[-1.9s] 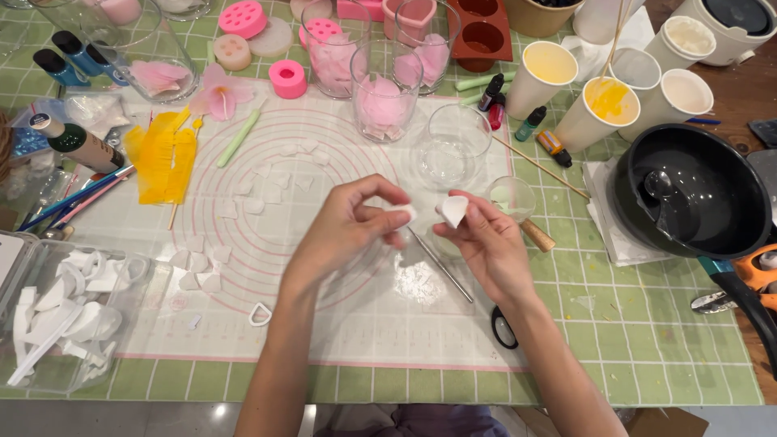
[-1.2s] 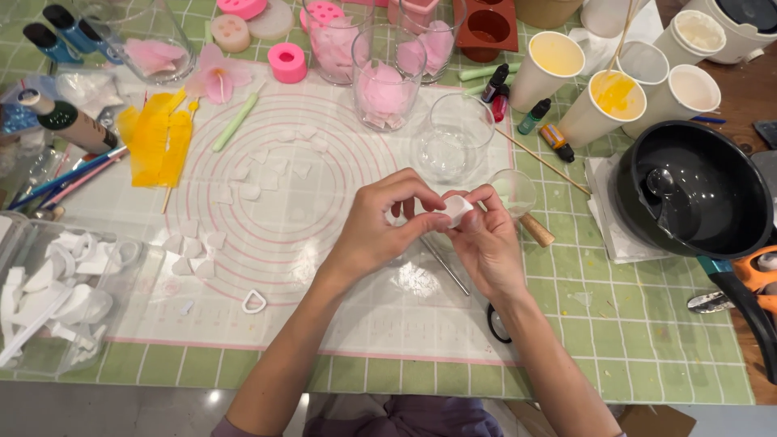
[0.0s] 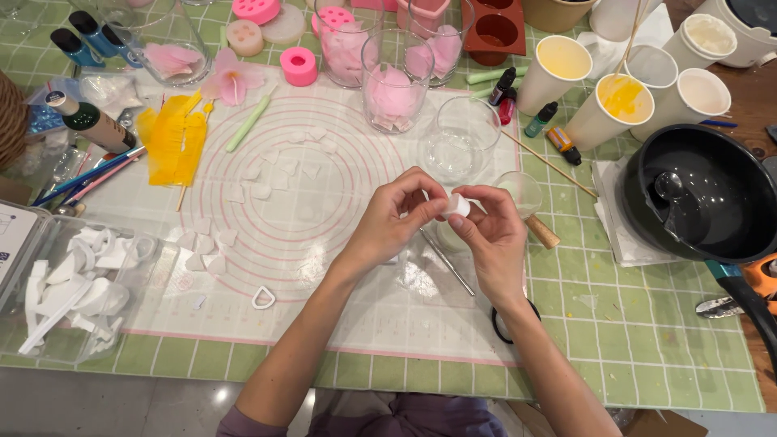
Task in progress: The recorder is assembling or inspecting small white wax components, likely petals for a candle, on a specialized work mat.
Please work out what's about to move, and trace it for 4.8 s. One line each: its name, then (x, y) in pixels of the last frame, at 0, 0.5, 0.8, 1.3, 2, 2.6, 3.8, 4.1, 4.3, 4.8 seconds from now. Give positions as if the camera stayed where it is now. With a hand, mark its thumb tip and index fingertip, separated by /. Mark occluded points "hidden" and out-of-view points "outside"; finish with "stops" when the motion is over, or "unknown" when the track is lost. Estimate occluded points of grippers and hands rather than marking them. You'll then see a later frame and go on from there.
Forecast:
white petal mold half, pointed: (459, 206) (465, 215) (468, 223) (477, 225) (491, 228) (486, 227) hidden hidden hidden hidden
left hand: (446, 207)/(442, 207) (442, 193)/(439, 191) (443, 200)/(447, 192) (451, 204)/(450, 197) (453, 205)/(458, 189) (448, 202)/(450, 194) (439, 200)/(433, 209) (440, 202)/(434, 209) (427, 183)/(433, 190) (443, 198)/(444, 194)
right hand: (453, 218)/(465, 192) (467, 207)/(452, 185) (475, 203)/(450, 201) (470, 207)/(448, 208) (459, 212)/(454, 205) (456, 212)/(454, 201) (452, 211)/(457, 198) (454, 211)/(458, 199) (464, 208)/(469, 198) (458, 214)/(466, 204)

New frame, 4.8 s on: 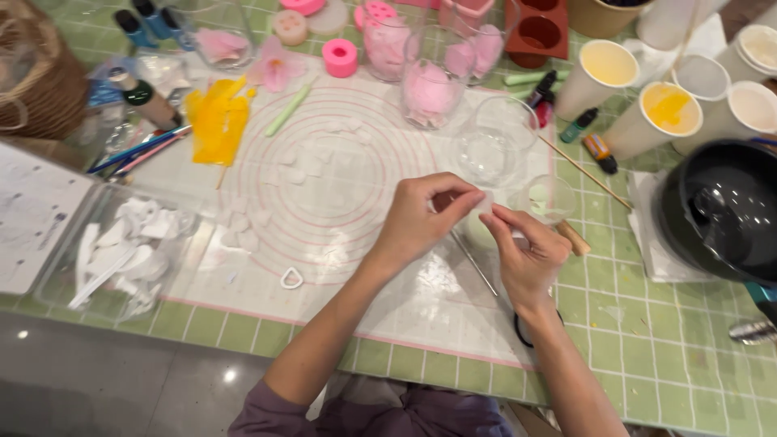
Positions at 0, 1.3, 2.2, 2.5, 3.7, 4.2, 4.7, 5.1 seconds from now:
white petal mold half, pointed: hidden (435, 232) (446, 221) (446, 221) (455, 213) stops
white petal mold half, rounded: (413, 250) (413, 250) (413, 250) (413, 250) (413, 249) (424, 213) (448, 212) (452, 211)
thin white wax petal: (484, 203) hidden hidden hidden (303, 202) stops
left hand: (477, 197)/(478, 194) (325, 210)/(325, 193) (442, 223)/(436, 220) (440, 221)/(431, 220) (412, 261)/(412, 240) (429, 226)/(412, 208) (454, 228)/(443, 199) (442, 210)/(444, 199)
right hand: (490, 215)/(498, 206) (444, 229)/(424, 213) (461, 222)/(438, 201) (463, 221)/(441, 201) (469, 217)/(453, 193) (476, 215)/(453, 194) (475, 218)/(453, 195) (481, 212)/(452, 195)

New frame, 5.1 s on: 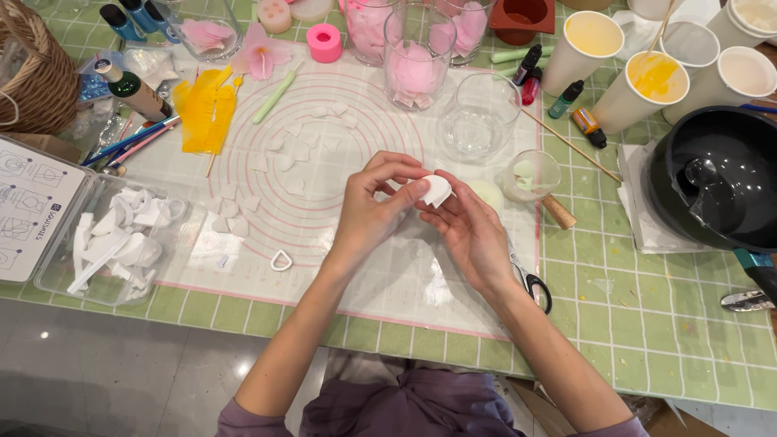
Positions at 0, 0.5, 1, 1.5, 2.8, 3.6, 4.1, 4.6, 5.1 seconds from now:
white petal mold half, pointed: (439, 195) (441, 196) (490, 187) (524, 159) (455, 150) (473, 160) (473, 164) (471, 171) (477, 164)
white petal mold half, rounded: (435, 187) (440, 190) (493, 173) (531, 144) (457, 143) (476, 148) (476, 155) (473, 163) (478, 153)
left hand: (424, 186)/(426, 176) (433, 191)/(433, 183) (474, 191)/(478, 148) (521, 180)/(529, 133) (452, 145)/(453, 140) (467, 170)/(467, 140) (483, 179)/(477, 152) (483, 172)/(470, 163) (482, 172)/(475, 152)
right hand: (465, 187)/(437, 172) (466, 186)/(436, 171) (488, 195)/(494, 160) (537, 175)/(538, 126) (462, 153)/(464, 127) (474, 164)/(484, 130) (473, 169)/(482, 149) (473, 170)/(485, 161) (483, 171)/(489, 156)

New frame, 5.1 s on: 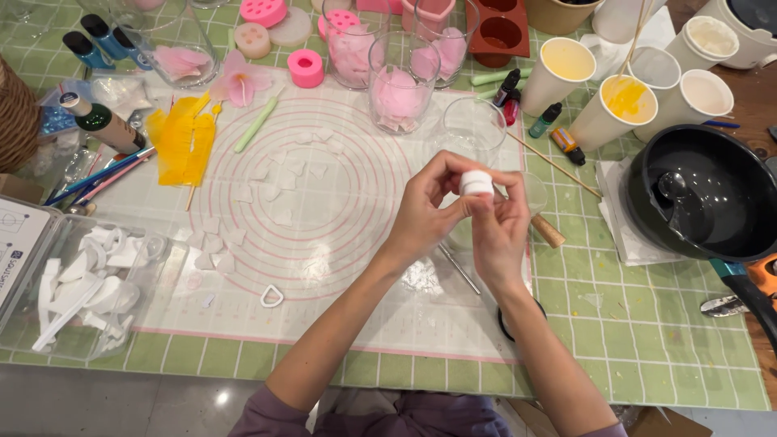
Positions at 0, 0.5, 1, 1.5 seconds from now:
white petal mold half, pointed: (477, 191) (460, 186) (461, 196) (456, 196)
white petal mold half, rounded: (476, 180) (461, 174) (462, 188) (456, 188)
left hand: (485, 200)/(476, 181) (464, 192)/(468, 167) (454, 200)/(467, 178) (451, 197)/(462, 181)
right hand: (482, 197)/(486, 181) (491, 193)/(479, 144) (457, 207)/(463, 166) (456, 206)/(457, 171)

